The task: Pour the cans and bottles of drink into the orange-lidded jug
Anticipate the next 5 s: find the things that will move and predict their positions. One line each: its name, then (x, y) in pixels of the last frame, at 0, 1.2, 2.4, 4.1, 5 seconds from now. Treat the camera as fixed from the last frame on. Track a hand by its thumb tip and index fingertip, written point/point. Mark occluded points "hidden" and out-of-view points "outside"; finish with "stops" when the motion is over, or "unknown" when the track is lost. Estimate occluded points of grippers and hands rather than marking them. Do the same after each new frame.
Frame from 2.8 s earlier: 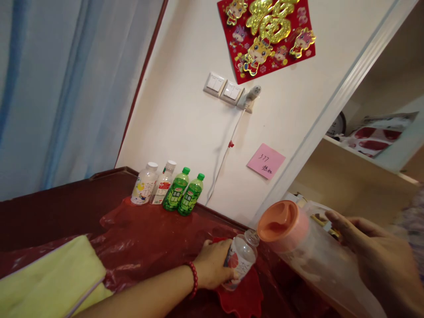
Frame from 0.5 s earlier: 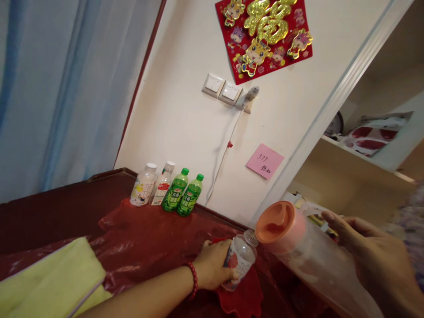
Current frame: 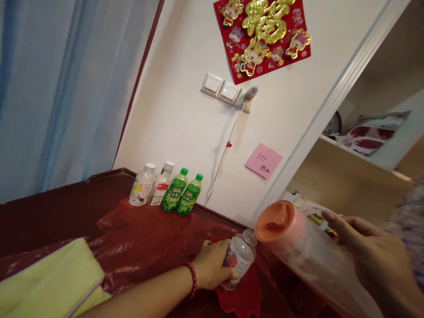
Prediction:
clear jug with orange lid: (315, 257) (317, 258) (317, 258) (307, 267) outside
right hand: (324, 212)/(328, 227) (327, 213)/(332, 229) (326, 212)/(331, 228) (349, 233)/(348, 252) outside

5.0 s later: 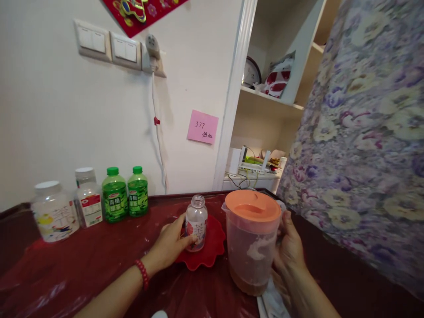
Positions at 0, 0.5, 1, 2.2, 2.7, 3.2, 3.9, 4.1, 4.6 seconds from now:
clear jug with orange lid: (252, 241) (248, 241) (245, 236) (247, 229) stops
white bottle cap: (160, 314) (160, 314) (160, 314) (160, 314) (166, 304) (173, 292) (199, 204) stops
left hand: (195, 235)/(195, 214) (196, 232)/(194, 212) (196, 231)/(193, 211) (198, 234)/(196, 214) (195, 238)/(196, 216) (193, 239)/(197, 222) (196, 247)/(195, 228) stops
right hand: (286, 211)/(280, 224) (285, 216)/(272, 216) (283, 213)/(267, 211) (382, 253)/(376, 242) outside (181, 283)/(172, 268) (194, 203)/(196, 198) stops

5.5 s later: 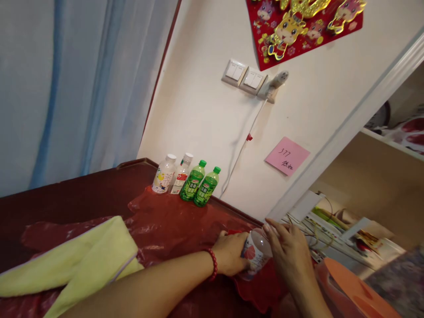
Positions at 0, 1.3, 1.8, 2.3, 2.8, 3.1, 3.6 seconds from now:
right hand: (268, 226)/(265, 220) (275, 227)/(268, 219) (271, 230)/(268, 223) (270, 229)/(270, 223) (275, 229)/(271, 226) (271, 229)/(273, 228) (273, 229)/(273, 220)

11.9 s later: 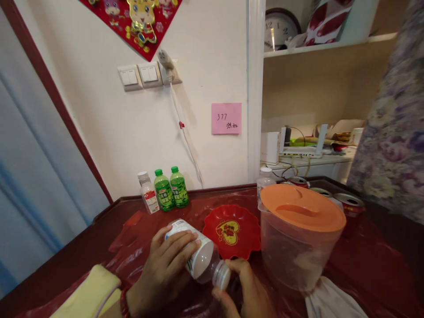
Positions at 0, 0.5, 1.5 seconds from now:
white bottle cap: hidden (225, 269) (232, 278)

